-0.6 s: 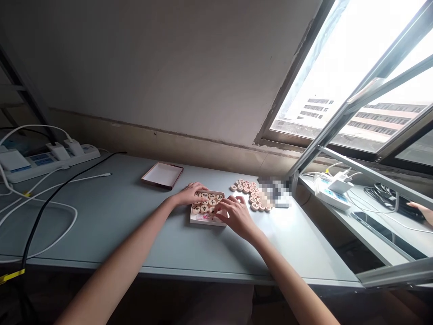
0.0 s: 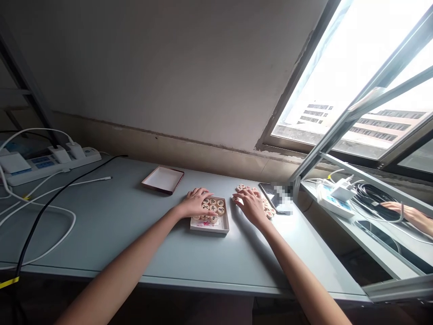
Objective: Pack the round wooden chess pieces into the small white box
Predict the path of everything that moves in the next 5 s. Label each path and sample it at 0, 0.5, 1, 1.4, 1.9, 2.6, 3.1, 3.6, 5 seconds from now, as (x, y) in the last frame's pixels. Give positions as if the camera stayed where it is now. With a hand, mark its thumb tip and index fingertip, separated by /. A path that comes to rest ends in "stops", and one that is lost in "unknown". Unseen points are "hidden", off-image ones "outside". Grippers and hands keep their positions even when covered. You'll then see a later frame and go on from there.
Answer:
round wooden chess piece: (236, 198) (224, 215) (221, 217) stops
round wooden chess piece: hidden hidden hidden hidden (241, 206) (203, 218) (201, 198) stops
left hand: (217, 216)/(215, 195) (215, 217)/(215, 197) (214, 215)/(215, 198) (203, 215)/(204, 184) (201, 220)/(204, 190) (206, 215)/(212, 195) (207, 216)/(214, 199) (210, 217)/(215, 200) (185, 228)/(187, 227)
right hand: (235, 198)/(233, 197) (221, 221)/(223, 221) (239, 215)/(236, 211) (246, 201)/(238, 193) (242, 209)/(239, 198) (206, 227)/(198, 221) (205, 228)/(207, 227) (205, 236)/(202, 228) (224, 240)/(222, 229)

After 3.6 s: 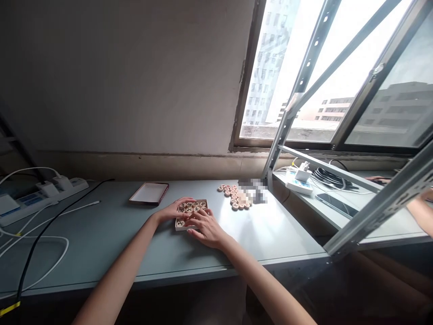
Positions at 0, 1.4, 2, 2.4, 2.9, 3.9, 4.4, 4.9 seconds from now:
small white box: (191, 215) (193, 217) (196, 200) (194, 196) stops
round wooden chess piece: hidden hidden hidden hidden hidden (217, 198) (193, 201) (192, 203)
left hand: (191, 216)/(196, 201) (172, 231)/(174, 231) (183, 199)/(178, 208) (184, 192)/(184, 198) stops
right hand: (186, 231)/(184, 227) (207, 235)/(204, 225) (208, 207)/(203, 209) (219, 191)/(212, 188) (218, 190)/(212, 188) (215, 198)/(214, 196) (195, 200)/(189, 197) (197, 201)/(195, 201)

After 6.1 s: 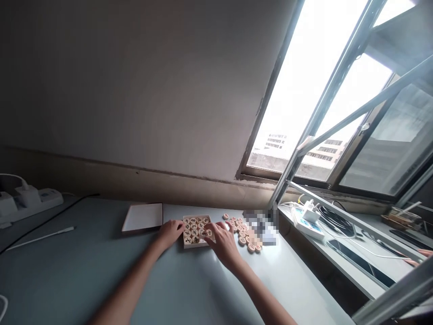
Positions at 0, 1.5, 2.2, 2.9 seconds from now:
round wooden chess piece: hidden hidden (242, 248) (209, 234)
right hand: (204, 235)/(204, 229) (230, 234)/(227, 232) (246, 251)/(240, 245) (210, 235)/(210, 232)

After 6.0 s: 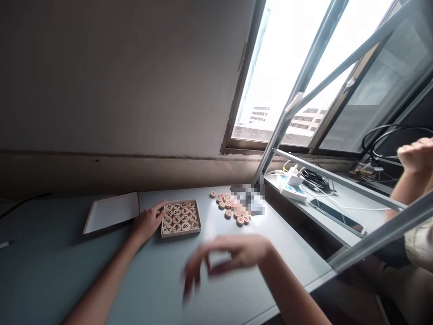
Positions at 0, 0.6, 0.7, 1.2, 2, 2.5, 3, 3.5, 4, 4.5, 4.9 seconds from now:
round wooden chess piece: (213, 195) (211, 196) (212, 199) (177, 214) (175, 217) (175, 213) stops
round wooden chess piece: hidden hidden hidden hidden (221, 202) (204, 205) (184, 212) stops
round wooden chess piece: hidden hidden hidden hidden hidden hidden hidden hidden hidden (212, 204) (199, 205)
left hand: (164, 210)/(165, 202) (166, 213)/(167, 207) (167, 213)/(168, 208) (172, 212)/(173, 210) (175, 219)/(175, 221) (174, 216)/(170, 221) (176, 217)/(173, 208) (172, 215)/(169, 215) (172, 214)/(168, 222) stops
right hand: (205, 239)/(198, 236) (212, 195)/(211, 194) (209, 196)/(210, 197) (177, 214)/(174, 209) (223, 206)/(223, 202) (204, 207)/(206, 204) (185, 215)/(188, 210) (186, 215)/(187, 215) (217, 201)/(214, 198) (215, 204)/(209, 206) (200, 207)/(198, 203)

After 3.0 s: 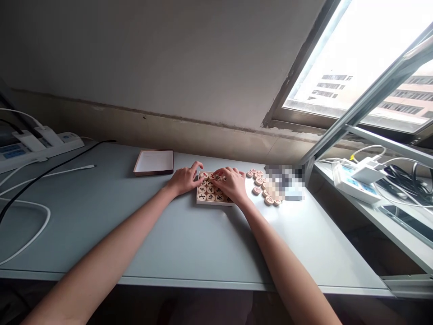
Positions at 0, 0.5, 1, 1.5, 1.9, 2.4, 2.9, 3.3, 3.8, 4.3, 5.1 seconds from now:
round wooden chess piece: hidden hidden hidden (241, 175) (229, 172) (219, 176) stops
round wooden chess piece: hidden hidden hidden hidden hidden hidden (240, 174) (229, 176) (227, 176) hidden hidden
left hand: (204, 177)/(203, 169) (201, 175)/(199, 175) (201, 174)/(196, 181) (201, 174)/(196, 181) (202, 174)/(196, 181) (202, 173)/(198, 180) (204, 177)/(197, 185) (200, 178)/(195, 186) (200, 178)/(195, 187) (201, 179)/(196, 188) (203, 173)/(191, 189)
right hand: (213, 178)/(216, 175) (214, 178)/(214, 179) (248, 174)/(245, 171) (245, 176)/(238, 177) (229, 174)/(228, 170) (221, 175)/(219, 170) (239, 172)/(239, 173) (227, 175)/(229, 173) (227, 177)/(229, 173) (220, 174)/(218, 172) (209, 176)/(207, 174)

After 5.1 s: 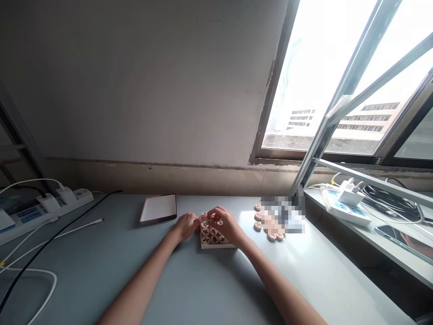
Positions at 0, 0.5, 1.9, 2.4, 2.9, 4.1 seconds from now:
round wooden chess piece: hidden (249, 213) (214, 221) stops
round wooden chess piece: hidden hidden hidden (256, 221) (221, 223) (221, 223)
left hand: (204, 216)/(194, 234) (207, 217)/(200, 231) (204, 218)/(198, 230) (208, 222)/(196, 233) (206, 224)/(198, 232) (209, 229)/(197, 232)
right hand: (210, 219)/(208, 216) (249, 210)/(247, 204) (218, 216)/(216, 215) (253, 222)/(252, 219) (224, 226)/(219, 222) (249, 219)/(248, 217)

